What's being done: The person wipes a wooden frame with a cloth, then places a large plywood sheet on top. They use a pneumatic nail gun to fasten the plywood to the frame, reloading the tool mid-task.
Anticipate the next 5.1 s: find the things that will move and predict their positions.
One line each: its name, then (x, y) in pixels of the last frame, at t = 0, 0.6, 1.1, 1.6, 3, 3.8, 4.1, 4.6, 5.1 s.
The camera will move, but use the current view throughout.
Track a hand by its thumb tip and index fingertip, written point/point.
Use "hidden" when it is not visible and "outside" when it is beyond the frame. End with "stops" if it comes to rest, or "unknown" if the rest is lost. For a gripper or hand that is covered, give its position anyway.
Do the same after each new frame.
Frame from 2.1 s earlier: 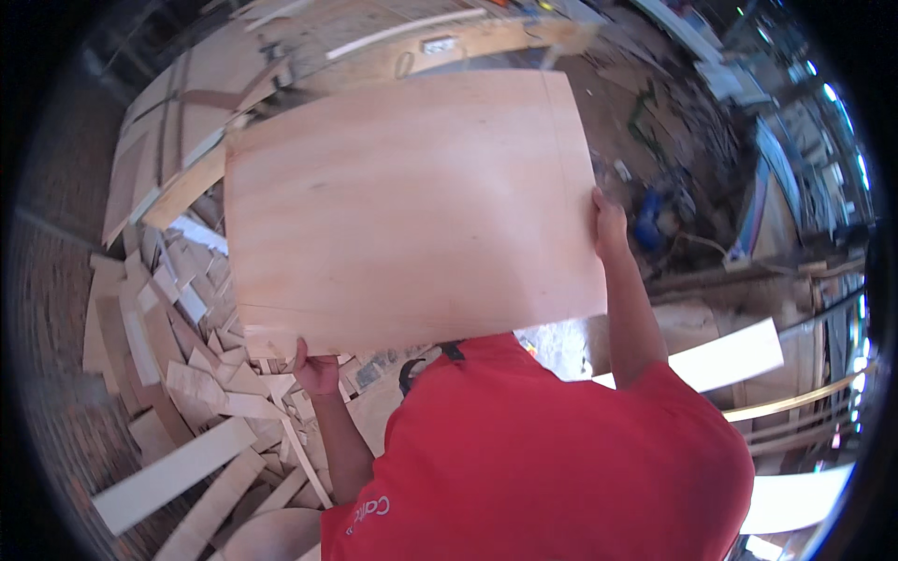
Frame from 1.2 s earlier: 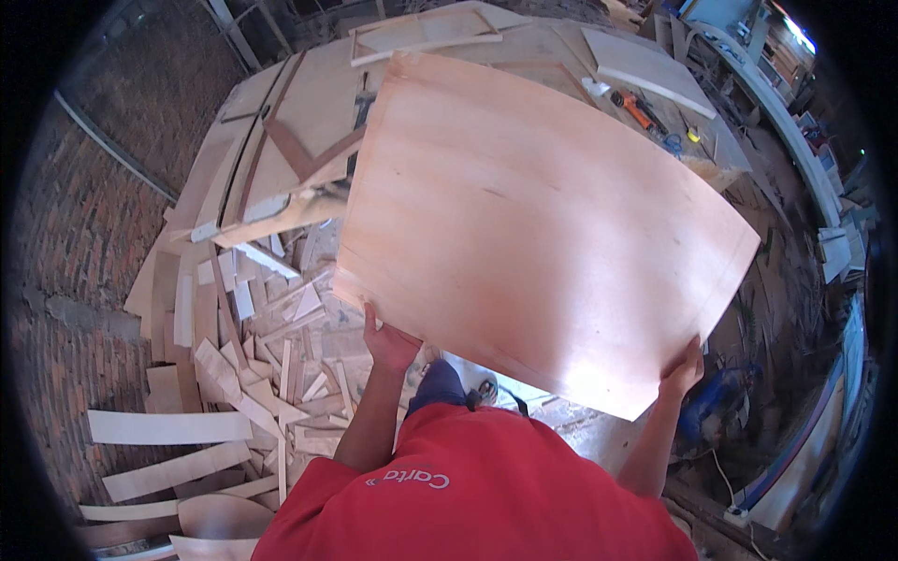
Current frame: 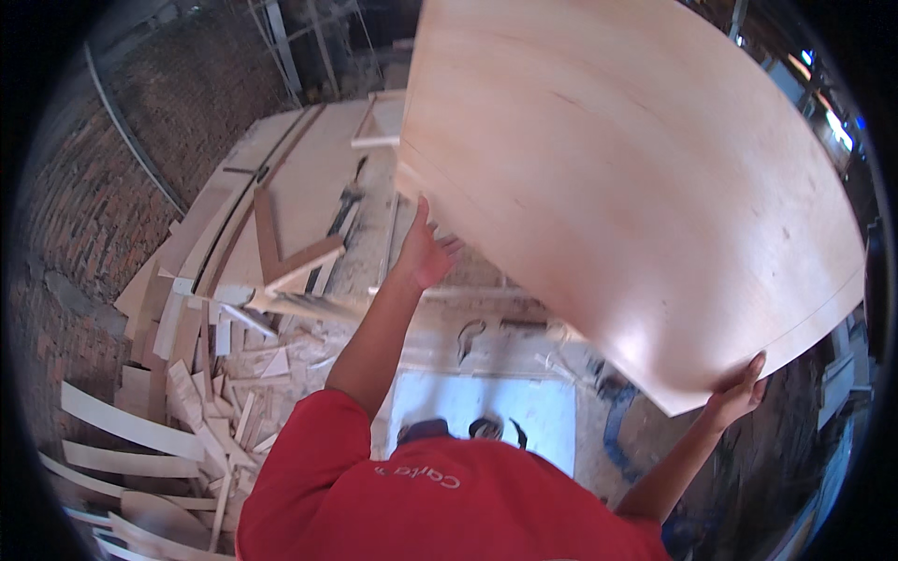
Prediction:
large plywood sheet: (631, 182) (449, 162) (455, 168) (443, 221) (474, 230) (510, 203) (504, 226) (511, 235) (509, 239)
left hand: (423, 198)/(446, 219) (395, 124)/(451, 124) (410, 153)/(460, 156) (436, 213)/(479, 214) (346, 205)/(389, 195) (324, 231)/(323, 234) (341, 237)/(327, 240) (366, 247)/(359, 267) (365, 249)/(359, 269)
right hand: (760, 358)/(760, 349) (606, 220)/(627, 212) (639, 236)/(637, 215) (638, 291)/(637, 266) (591, 393)/(597, 363) (646, 255)/(639, 244) (616, 276)/(616, 272) (618, 296)/(616, 291) (617, 301)/(615, 296)

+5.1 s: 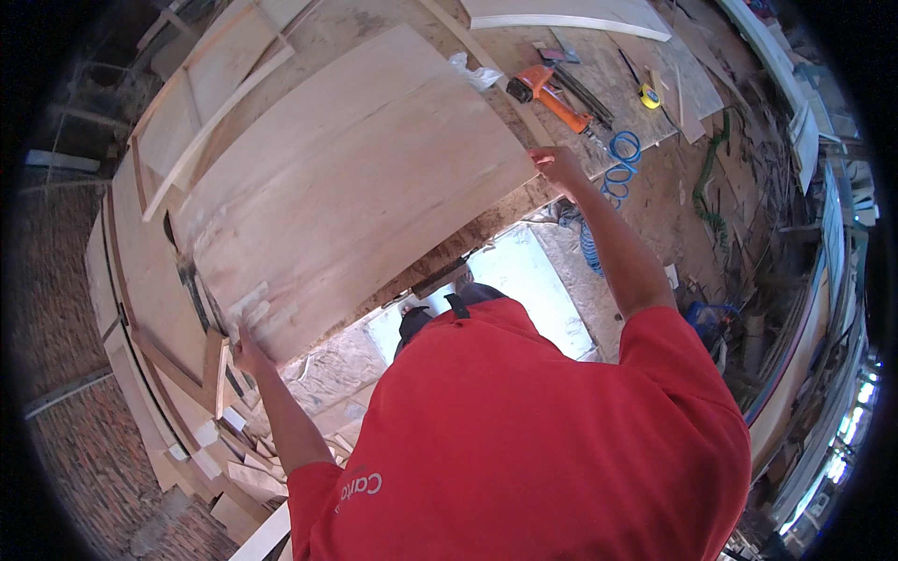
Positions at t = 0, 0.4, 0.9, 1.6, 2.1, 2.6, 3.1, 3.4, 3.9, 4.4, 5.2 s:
large plywood sheet: (354, 187) (340, 204) (321, 225) (321, 215) (340, 196) (354, 186) (348, 179) (352, 175) (347, 180) (347, 183) (377, 163)
left hand: (238, 322)/(252, 337) (254, 324)/(260, 328) (296, 368)/(266, 347) (288, 358)/(269, 342) (287, 356)/(272, 346) (273, 350)/(261, 344) (283, 352)/(272, 346) (283, 354)/(270, 345) (286, 353)/(271, 343) (284, 352)/(269, 346) (504, 208)/(497, 163)
right hand: (532, 164)/(526, 156) (552, 166)/(544, 145) (554, 161)/(545, 145) (552, 156)/(547, 148) (558, 170)/(553, 153) (537, 169)/(540, 165) (539, 170)/(543, 167) (539, 174)/(543, 171) (540, 173)/(544, 170) (540, 173)/(543, 163) (525, 178)/(533, 173)

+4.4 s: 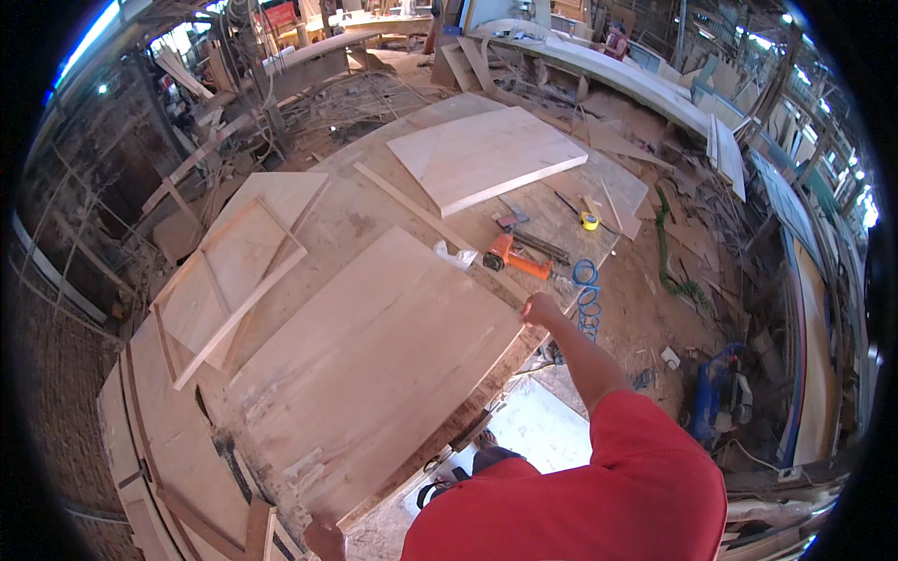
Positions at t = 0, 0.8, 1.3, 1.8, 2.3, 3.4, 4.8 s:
large plywood sheet: (372, 367) (382, 357) (374, 347) (378, 347) (376, 349) (376, 362) (376, 362)
orange pneumatic nail gun: (511, 258) (511, 258) (511, 258) (511, 258) (511, 258) (508, 256) (551, 305)
left hand: (332, 521)/(314, 517) (508, 358)/(492, 325) (503, 350)/(506, 323) (513, 345)/(511, 320) (511, 347)/(513, 323) (513, 345)/(514, 325) (535, 349)/(521, 292)
right hand: (526, 323)/(525, 314) (516, 331)/(521, 325) (511, 335)/(516, 330) (515, 334)/(521, 334) (515, 330)/(522, 333) (513, 270)/(514, 254) (549, 327)/(550, 313)

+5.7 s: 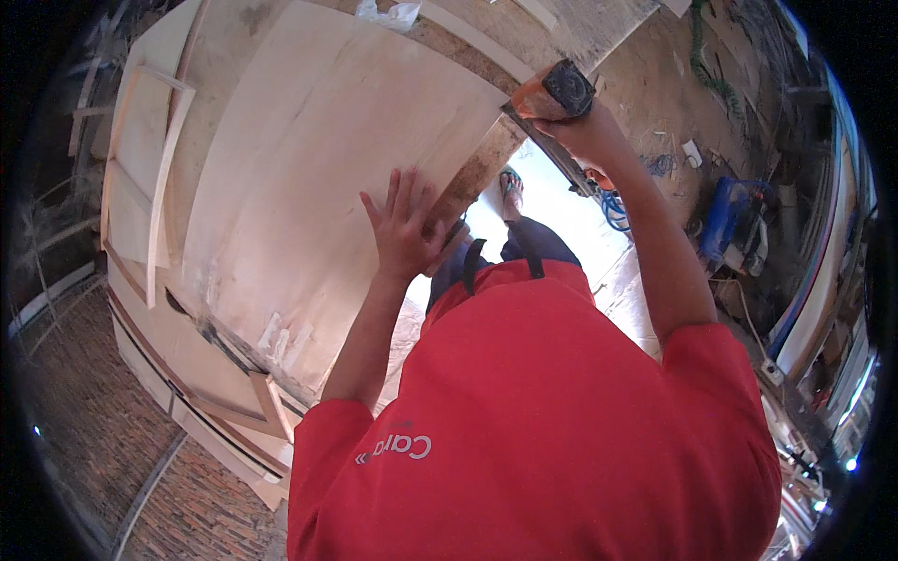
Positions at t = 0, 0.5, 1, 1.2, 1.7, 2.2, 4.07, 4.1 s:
orange pneumatic nail gun: (557, 105) (548, 146) (525, 166) (524, 161) (536, 122) (532, 123) (367, 99) (368, 98)
left hand: (440, 219)/(433, 183) (437, 211)/(437, 180) (446, 189)/(446, 156) (446, 188)/(446, 157) (451, 187)/(450, 159) (452, 185)/(451, 159) (343, 167)/(391, 151) (344, 167)/(391, 150)
right hand: (535, 122)/(545, 100) (525, 158)/(535, 135) (503, 183)/(521, 160) (501, 179)/(520, 157) (522, 145)/(532, 120) (523, 144)/(532, 121) (481, 192)/(482, 145) (480, 185)/(481, 137)

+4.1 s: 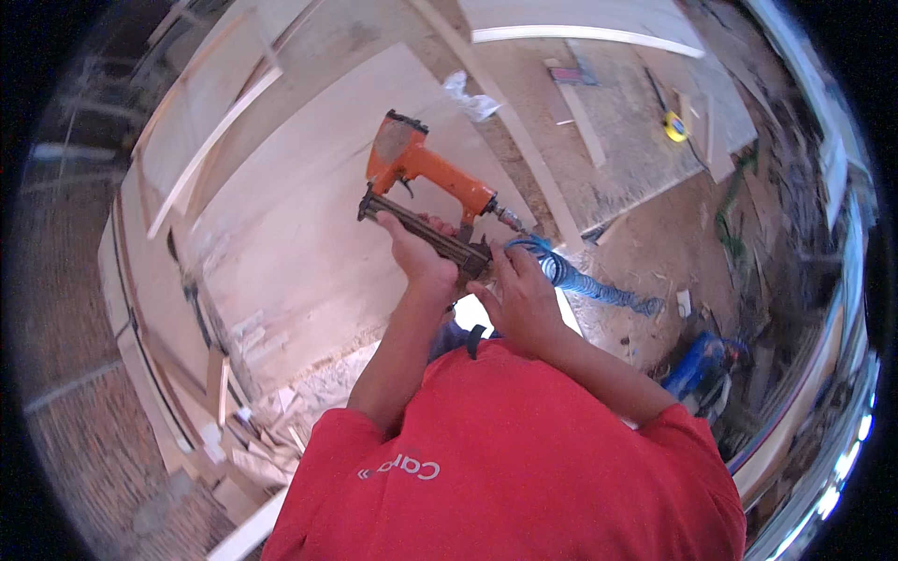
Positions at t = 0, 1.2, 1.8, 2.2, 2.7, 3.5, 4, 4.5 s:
orange pneumatic nail gun: (424, 175) (409, 179) (397, 175) stops
left hand: (376, 216)/(420, 219) (373, 193)/(391, 198) (428, 206)/(427, 192) (598, 305)/(590, 296) (596, 336)/(593, 333) (685, 347)/(684, 342) (655, 362)/(652, 355) (682, 358)/(680, 351)
right hand: (480, 283)/(498, 244) (510, 283)/(508, 252) (563, 413)/(562, 406) (555, 464)/(553, 466) (628, 525)/(625, 525) outside outside (757, 557)/(755, 560)

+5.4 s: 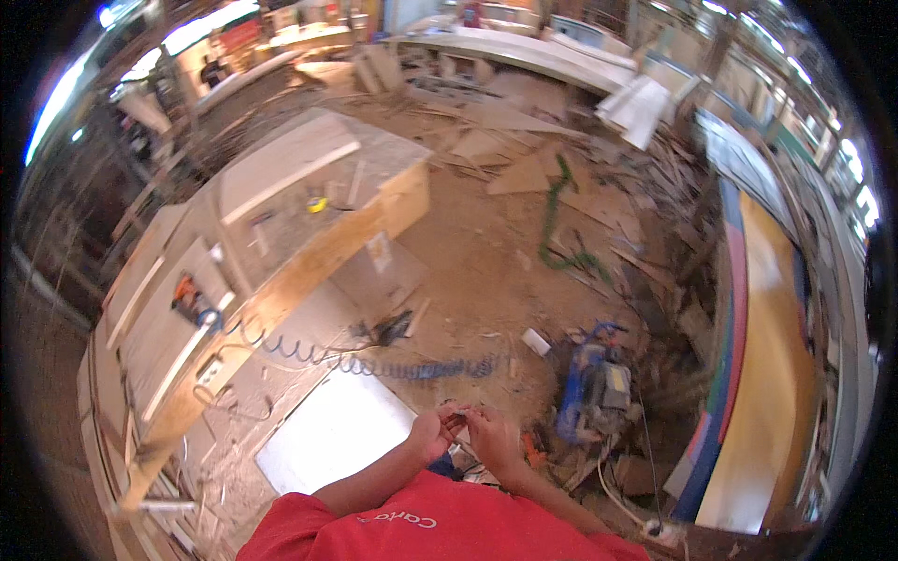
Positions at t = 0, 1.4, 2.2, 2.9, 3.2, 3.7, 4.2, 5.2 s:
strip of nails: (455, 418) (250, 372) (208, 290) (192, 312) (194, 310) (192, 314) hidden hidden
left hand: (449, 404)/(458, 403) (216, 440)/(223, 439) (197, 337)/(200, 341) (202, 325)/(206, 327) (200, 324)/(205, 325) (199, 326)/(203, 326) (199, 327)/(204, 329) (196, 317)/(203, 323)
right hand: (472, 423)/(467, 414) (250, 375)/(255, 369) (204, 292)/(208, 291) (190, 311)/(195, 308) (192, 309)/(197, 306) (190, 314)/(192, 311) (189, 311)/(192, 310) (208, 335)/(206, 316)

